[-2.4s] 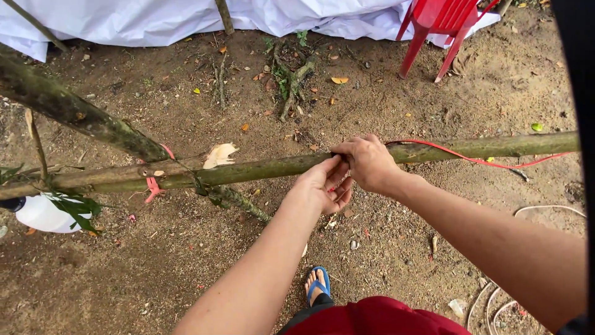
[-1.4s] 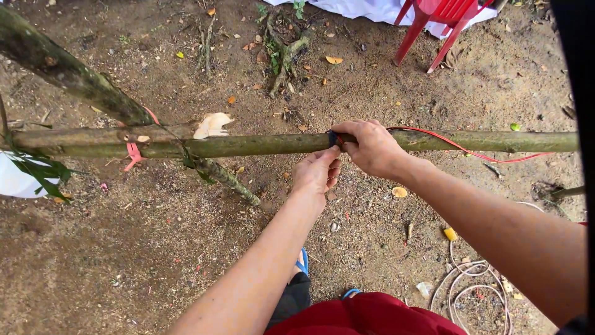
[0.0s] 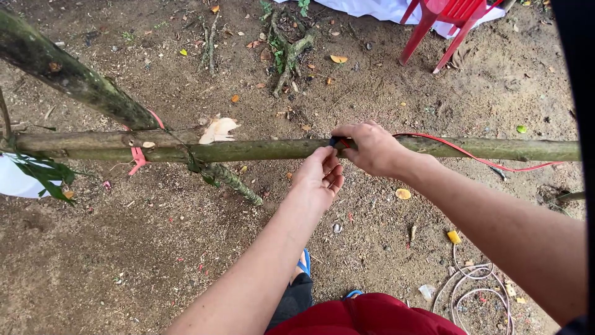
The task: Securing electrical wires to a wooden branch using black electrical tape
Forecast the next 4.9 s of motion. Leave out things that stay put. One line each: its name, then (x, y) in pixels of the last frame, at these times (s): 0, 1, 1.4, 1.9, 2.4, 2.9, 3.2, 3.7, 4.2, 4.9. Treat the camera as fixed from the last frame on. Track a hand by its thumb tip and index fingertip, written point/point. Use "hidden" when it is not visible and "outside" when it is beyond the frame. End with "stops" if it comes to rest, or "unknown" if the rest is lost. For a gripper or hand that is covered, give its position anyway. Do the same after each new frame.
left hand: (333, 148)/(334, 152) (337, 155)/(335, 162) (337, 156)/(334, 164) (337, 155)/(328, 164) (337, 156)/(332, 168) (330, 166)/(327, 178) (324, 173)/(321, 180) (322, 180)/(320, 184) (324, 188)/(324, 188) (337, 169)/(331, 158)
right hand: (345, 153)/(333, 140) (342, 151)/(324, 133) (335, 154)/(318, 137) (326, 166)/(317, 138) (324, 157)/(317, 142) (325, 160)/(318, 146) (324, 161)/(318, 143) (331, 166)/(322, 151) (333, 165)/(318, 133) (332, 160)/(316, 131)

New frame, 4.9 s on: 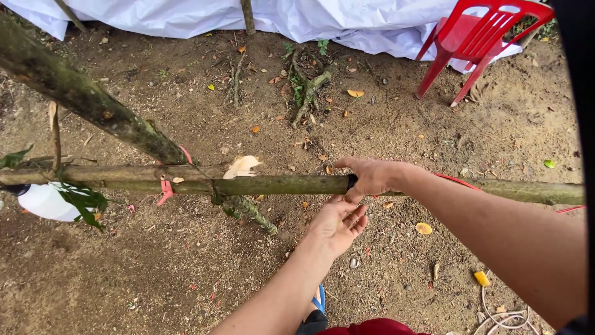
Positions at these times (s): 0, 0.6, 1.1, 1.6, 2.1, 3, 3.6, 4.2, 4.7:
left hand: (356, 208)/(350, 196) (355, 208)/(351, 192) (352, 198)/(348, 193) (367, 180)/(360, 187) (358, 188)/(356, 188) (354, 192)/(348, 193) (356, 195)/(348, 195) stops
right hand: (351, 199)/(335, 168) (352, 197)/(336, 167) (351, 202)/(354, 168) (353, 206)/(353, 178) (370, 227)/(356, 184) (393, 231)/(365, 188) (361, 193)/(361, 181) (353, 195)/(355, 185) (353, 196)/(357, 186)

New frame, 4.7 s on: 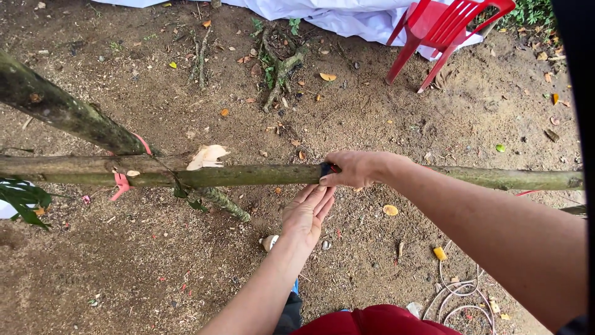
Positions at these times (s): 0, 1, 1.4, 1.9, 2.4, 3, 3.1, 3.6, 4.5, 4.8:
left hand: (325, 186)/(318, 182) (323, 190)/(312, 185) (327, 194)/(318, 182) (328, 198)/(323, 183) (324, 193)/(320, 185) (326, 172)/(319, 177) (328, 172)/(319, 179) (326, 172)/(321, 175) (328, 184)/(324, 179) (313, 192)/(311, 180)
right hand: (323, 183)/(327, 173) (321, 187)/(324, 179) (320, 190)/(325, 184) (324, 187)/(327, 181) (324, 188)/(330, 182) (323, 191)/(324, 171) (325, 191)/(326, 167) (359, 212)/(353, 179) (421, 275)/(413, 256) (421, 282)/(411, 263)

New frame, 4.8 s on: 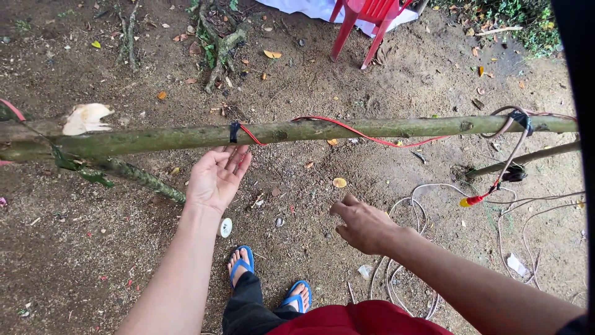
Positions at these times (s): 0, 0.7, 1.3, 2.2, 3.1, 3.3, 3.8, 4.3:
left hand: (228, 154)/(226, 143) (234, 135)/(231, 137) (236, 140)/(227, 136) (236, 137)/(228, 135) (239, 133)/(223, 141) (240, 135)/(226, 139) stops
right hand: (340, 232)/(334, 217) (333, 228)/(332, 217) (328, 222)/(327, 213) (316, 219)/(313, 211) (251, 156)/(233, 124) (244, 157)/(235, 125) (236, 147)/(231, 124) (234, 142)/(225, 119)

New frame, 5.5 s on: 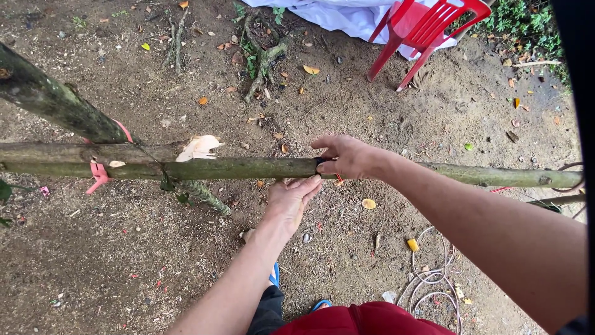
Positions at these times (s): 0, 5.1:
right hand: (323, 172)/(312, 149) outside

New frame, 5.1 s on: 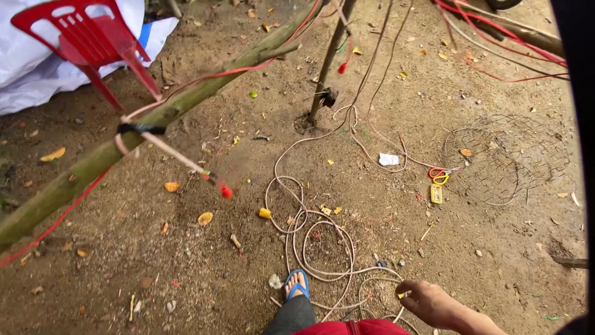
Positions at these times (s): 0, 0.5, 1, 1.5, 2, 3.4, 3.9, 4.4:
right hand: (401, 298)/(396, 294) (443, 262)/(432, 260) (450, 189)/(440, 189) (463, 147)/(454, 150) (470, 131)/(464, 134) (458, 118)/(452, 124) (477, 146)/(474, 153) (491, 172)/(483, 175)

